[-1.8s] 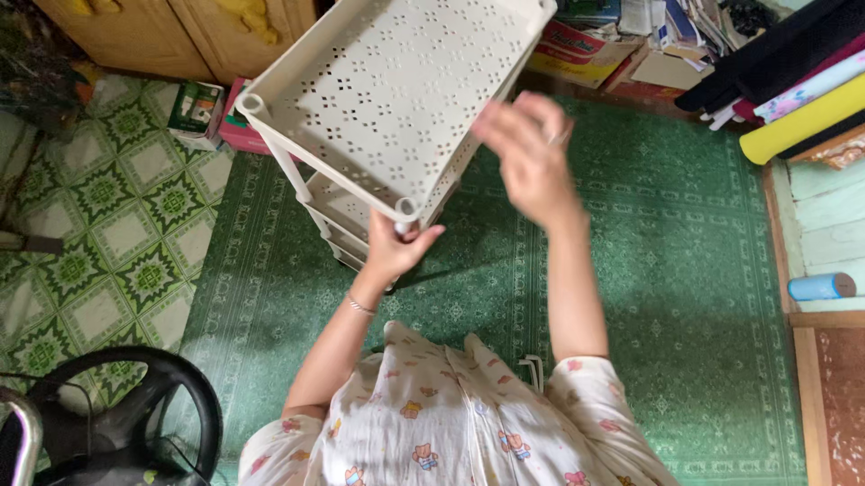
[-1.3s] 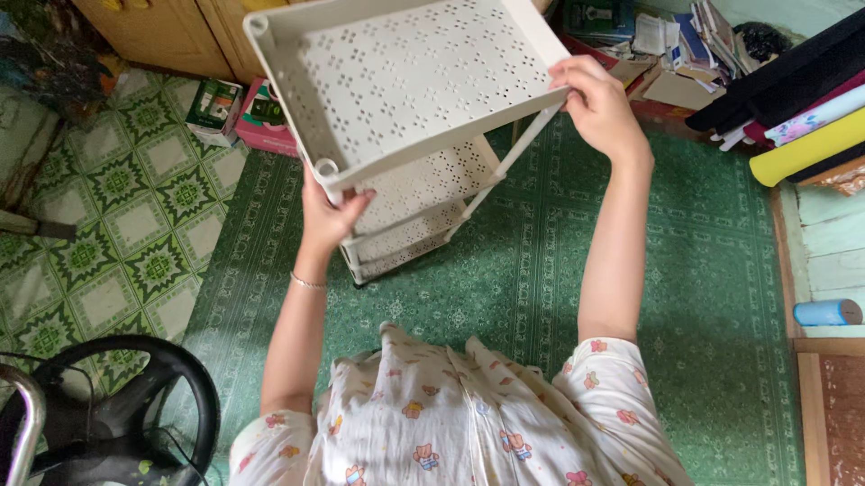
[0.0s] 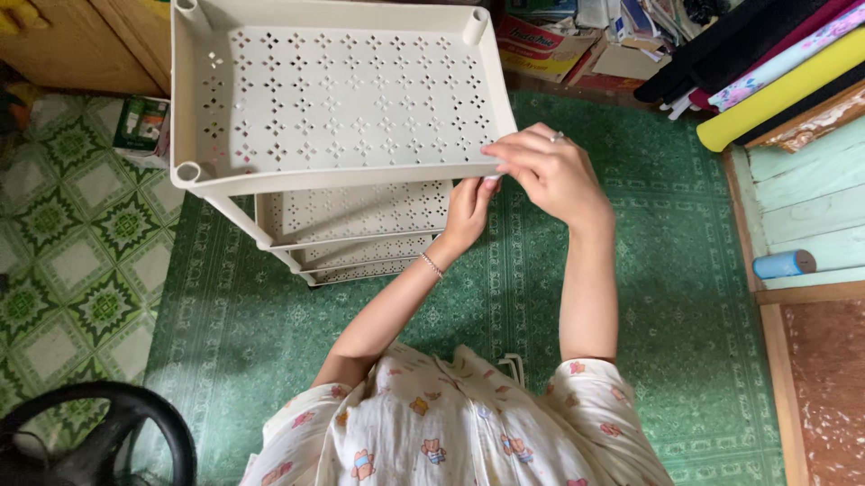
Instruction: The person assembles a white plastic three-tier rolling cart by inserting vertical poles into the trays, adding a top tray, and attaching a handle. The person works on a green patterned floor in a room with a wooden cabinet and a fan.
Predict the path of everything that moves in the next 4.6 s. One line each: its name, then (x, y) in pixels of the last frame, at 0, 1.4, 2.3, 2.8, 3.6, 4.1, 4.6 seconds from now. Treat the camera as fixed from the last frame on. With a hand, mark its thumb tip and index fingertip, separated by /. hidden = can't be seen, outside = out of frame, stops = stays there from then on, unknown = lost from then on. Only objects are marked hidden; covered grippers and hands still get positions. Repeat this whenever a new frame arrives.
white plastic rolling cart: (351, 155) (357, 159) (479, 311) stops
white U-shaped handle: (512, 370) (512, 370) (512, 370) (512, 370) (512, 370) (512, 370) (596, 416)
left hand: (489, 179)/(494, 174) (490, 192)/(493, 191) (374, 187)/(343, 141) (375, 217)/(363, 188) (537, 353)/(544, 344) (547, 401)/(551, 390) (530, 400)/(532, 391)
right hand: (500, 163)/(486, 148) (471, 42)/outside (469, 138)/(512, 37) (548, 122)/(551, 74) (621, 354)/(619, 343) (585, 420)/(601, 414) (595, 430)/(604, 438)

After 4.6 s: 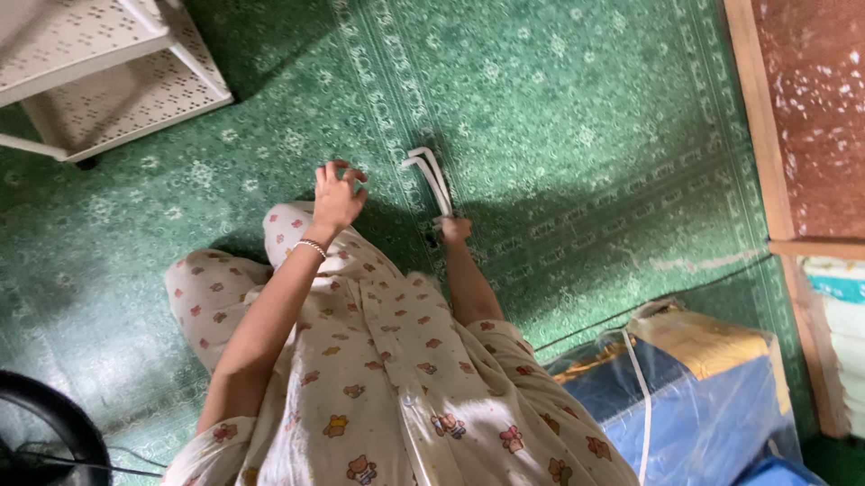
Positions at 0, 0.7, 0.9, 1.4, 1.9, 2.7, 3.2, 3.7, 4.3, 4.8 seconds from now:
white plastic rolling cart: (95, 61) (95, 61) (95, 61) (95, 61) (95, 61) outside outside outside outside outside
white U-shaped handle: (432, 184) (417, 168) (422, 158) outside outside outside outside outside outside outside
left hand: (362, 191)/(361, 179) (334, 191)/(332, 179) (333, 187)/(329, 175) (184, 53)/outside unknown
right hand: (432, 198)/(448, 204) (412, 182)/(434, 178) (428, 165)/(426, 167) outside unknown

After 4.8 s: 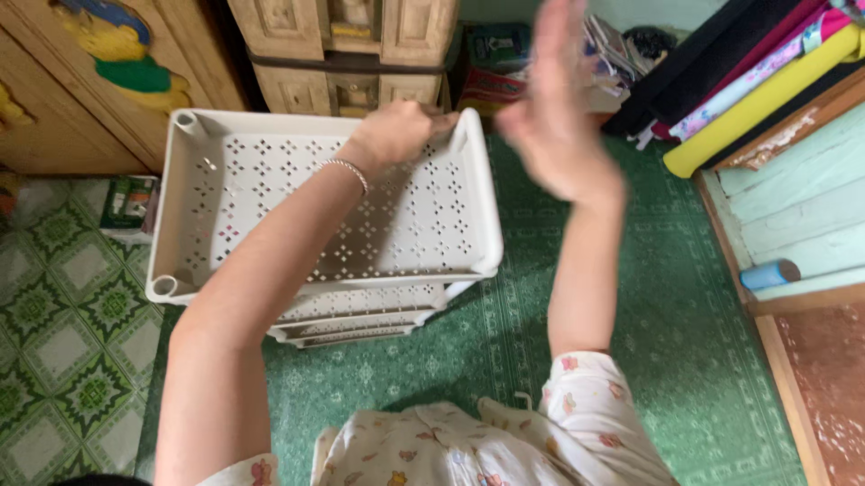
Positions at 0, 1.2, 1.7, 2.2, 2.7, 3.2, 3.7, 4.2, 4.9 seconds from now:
white plastic rolling cart: (341, 243) (345, 255) (422, 350) (422, 350) (422, 350) (422, 350) (422, 350) (422, 350) (377, 264)
white U-shaped handle: (527, 401) (527, 401) (527, 401) (527, 401) (527, 401) (600, 464) (604, 442) (519, 370) (485, 299)
left hand: (416, 137)/(458, 118) (438, 136)/(435, 132) (500, 142)/(496, 136) (622, 407)/(626, 396) (563, 479)/(562, 470) outside (513, 459)/(515, 451) (370, 440)/(378, 439) (163, 331)/(165, 276)
right hand: (495, 103)/(528, 19) (422, 145)/(433, 87) (611, 191)/(594, 173) (657, 371)/(651, 363) (613, 472)/(608, 467) outside (614, 454)/(614, 447) (566, 396)/(558, 392) (614, 403)/(600, 397)

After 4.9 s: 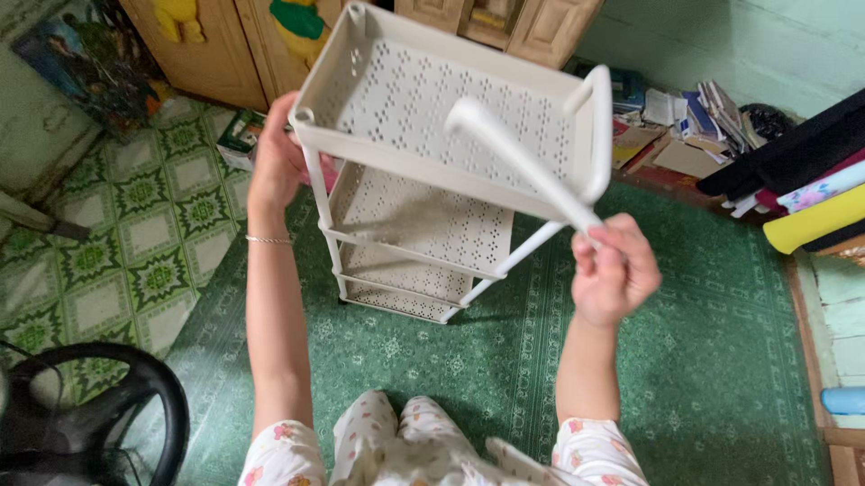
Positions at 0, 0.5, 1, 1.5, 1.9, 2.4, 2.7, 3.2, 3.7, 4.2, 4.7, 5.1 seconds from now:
white plastic rolling cart: (439, 182) (448, 173) (472, 174) (478, 173) (489, 169) (495, 172) (494, 176) (494, 184) (495, 186) (474, 191) (436, 215) (419, 206)
white U-shaped handle: (527, 165) (547, 61) (422, 31) (394, 55) (385, 66) (379, 81) (366, 92) stops
left hand: (296, 123)/(304, 101) (366, 180)/(336, 143) (417, 193)/(378, 156) (417, 195)/(379, 157) (423, 194)/(384, 157) (425, 195)/(388, 158) (430, 201)/(392, 163) (433, 203)/(396, 165) (432, 202)/(396, 165) (404, 200)/(369, 166) (358, 217)/(318, 181) (377, 262)/(329, 249)
right hand: (609, 246)/(599, 236) (575, 140)/(576, 122) (471, 61)/(461, 45) (426, 99)/(421, 70) (404, 110)/(404, 77) (386, 134)/(398, 97) (356, 70)/outside outside outside (355, 87)/(357, 44) (504, 164)/(504, 129) (606, 271)/(613, 248)

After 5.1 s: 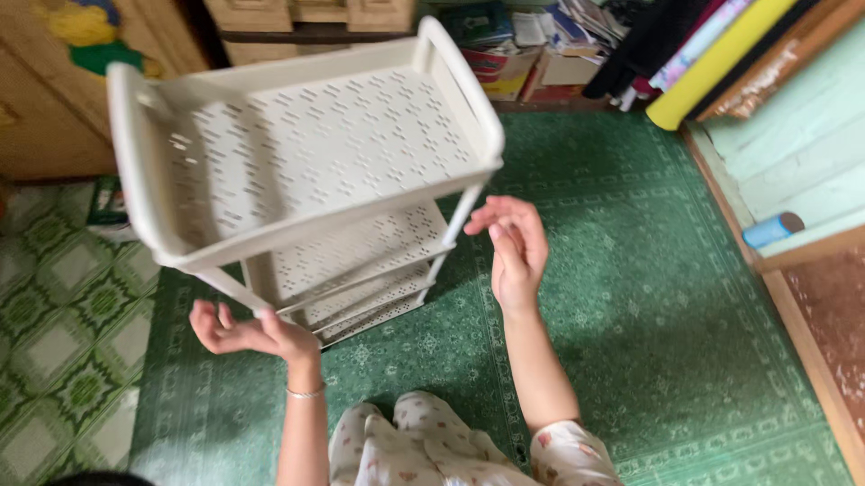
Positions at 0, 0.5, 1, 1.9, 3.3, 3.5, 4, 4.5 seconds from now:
white plastic rolling cart: (318, 196) (318, 196) (318, 196) (318, 196) (318, 196) (318, 196) (388, 169) (388, 176)
small black hook: hidden hidden (606, 446) (605, 431) (581, 103) (574, 51) (515, 80) (532, 74)
left hand: (268, 302)/(208, 310) (492, 358)/(469, 345) (549, 408)/(545, 384) (535, 418)/(533, 398) (484, 129)/(495, 71) (475, 113)/(491, 61) (477, 98)/(490, 37) (474, 104)/(522, 44)
right hand: (493, 228)/(493, 203) (598, 329)/(593, 321) (603, 412)/(604, 404) (595, 423)/(603, 419) (564, 114)/(590, 115) (560, 72)/(581, 64) (516, 93)/(523, 86) (523, 82)/(536, 77)

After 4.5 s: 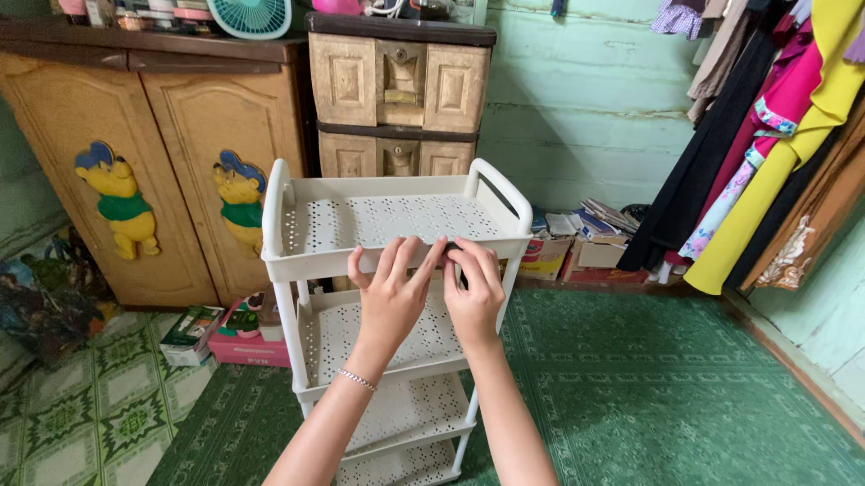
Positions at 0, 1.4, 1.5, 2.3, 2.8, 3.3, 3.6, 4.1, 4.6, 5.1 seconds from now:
white plastic rolling cart: (389, 331) (459, 453) stops
small black hook: (450, 251) (476, 274) stops
small black hook: outside outside outside outside outside outside outside outside (449, 433) (414, 274)
left hand: (424, 267)/(442, 236) (408, 281)/(437, 244) (421, 292)/(439, 254) outside outside outside outside outside (457, 464)/(452, 448) (371, 313)/(373, 279)
right hand: (449, 256)/(451, 252) (478, 308)/(488, 282) (499, 330)/(505, 304) outside outside outside outside outside (466, 460)/(468, 451) (415, 301)/(425, 288)

